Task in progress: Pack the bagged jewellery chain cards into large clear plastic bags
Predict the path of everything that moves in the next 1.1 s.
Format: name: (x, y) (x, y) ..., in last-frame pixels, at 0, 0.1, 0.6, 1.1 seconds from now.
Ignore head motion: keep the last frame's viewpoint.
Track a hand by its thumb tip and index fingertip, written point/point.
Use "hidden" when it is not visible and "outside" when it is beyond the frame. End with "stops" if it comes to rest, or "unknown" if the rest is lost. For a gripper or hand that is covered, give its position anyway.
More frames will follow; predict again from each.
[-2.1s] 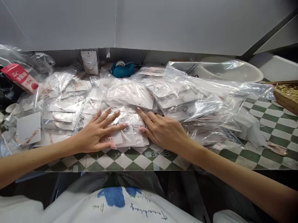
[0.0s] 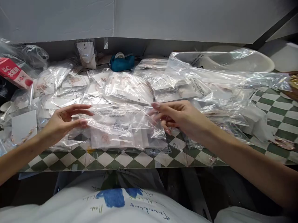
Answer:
left hand: (90, 121)/(91, 108) (91, 123)/(91, 106) (90, 133)/(89, 107) (91, 138)/(91, 108)
right hand: (151, 105)/(150, 119) (148, 101)/(146, 110) (152, 135)/(164, 117) (150, 132)/(167, 123)

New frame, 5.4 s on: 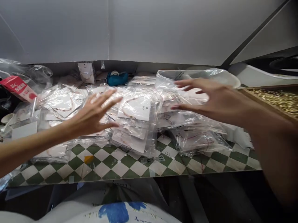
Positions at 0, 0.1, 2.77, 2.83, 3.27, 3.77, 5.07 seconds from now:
clear bag packed with chain cards: (200, 135) (200, 135) hidden hidden (196, 116) (198, 130) (198, 130)
left hand: (119, 125)/(121, 97) (130, 138)/(140, 110) (99, 147)/(104, 125) (100, 147)/(104, 125) (98, 144)/(101, 124) (93, 142)/(89, 119) (69, 136)/(55, 114)
right hand: (168, 107)/(171, 86) (160, 108)/(161, 91) unknown

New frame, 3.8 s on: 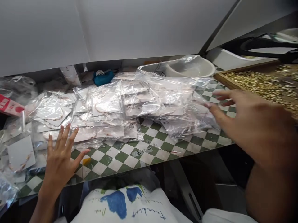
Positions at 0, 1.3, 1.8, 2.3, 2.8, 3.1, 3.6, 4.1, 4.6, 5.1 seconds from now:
large clear plastic bag: (172, 79) (172, 79) (172, 79) (172, 79) (172, 79) (160, 81) (125, 101) (122, 105) (130, 100) (127, 100)
printed clear bag of chain cards: (137, 98) (137, 98) (137, 98) (137, 98) (137, 98) (137, 98) (151, 98) (166, 98) (154, 109) (164, 105)
left hand: (88, 147)/(81, 127) (66, 145)/(47, 127) (66, 147)/(60, 133) (43, 150)/(32, 126) (124, 99)/(124, 76) (129, 81)/(129, 81) (159, 92)/(167, 78) (160, 90)/(158, 77) (145, 92)/(148, 95) (143, 84)/(143, 95)
right hand: (201, 102)/(199, 94) (64, 123)/(62, 114) (56, 110)/(56, 103) (108, 97)/(107, 87) (136, 89)/(131, 72) (160, 85)/(153, 86) (155, 115)/(138, 111) (166, 82)/(159, 77) (178, 78)/(176, 77) (150, 89)/(152, 77)

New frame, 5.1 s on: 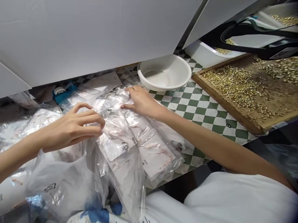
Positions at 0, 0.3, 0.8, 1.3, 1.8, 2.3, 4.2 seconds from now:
large clear plastic bag: (65, 173) (63, 175) (60, 175) (60, 175) (89, 160) (85, 154) (80, 163)
printed clear bag of chain cards: (120, 158) (120, 158) (128, 156) stops
small clear plastic packet: hidden (118, 94) (140, 56) (83, 100) hidden hidden hidden
left hand: (95, 130)/(99, 138) (89, 131)/(91, 139) (88, 131)/(91, 108) (50, 187)/(50, 145) (81, 148)/(84, 131) (9, 211)/outside outside
right hand: (121, 107)/(122, 90) (120, 88)/(123, 92) (146, 68)/(150, 51) (111, 92)/(97, 91) (97, 182)/(75, 175) (105, 155)/(87, 158) (3, 172)/(5, 169)

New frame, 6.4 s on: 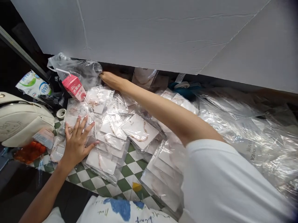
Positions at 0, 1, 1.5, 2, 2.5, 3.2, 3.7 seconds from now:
empty clear bags with recycling logo: hidden (168, 113) (207, 98) (225, 100) (267, 105) hidden hidden
left hand: (98, 139)/(94, 122) (155, 112)/(148, 111) (193, 115)/(176, 113) (166, 109)/(154, 106) (215, 111)/(190, 109) outside outside
right hand: (101, 76)/(100, 83) (217, 104)/(189, 112) (225, 109)/(201, 115) (252, 113)/(240, 105) (288, 120)/(242, 113) outside outside

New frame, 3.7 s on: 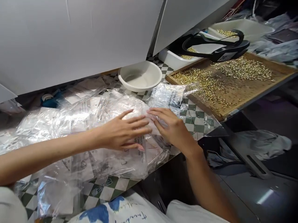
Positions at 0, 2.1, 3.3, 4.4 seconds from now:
large clear plastic bag: (70, 158) (41, 178) (27, 190) (23, 187)
printed clear bag of chain cards: (126, 146) (94, 156) (83, 170) (83, 166)
clear bag of fanned chain cards: hidden hidden (116, 106) (121, 115)
left hand: (140, 146)/(146, 131) (91, 120)/(90, 112) (67, 136)/(65, 132) (63, 137)/(63, 137)

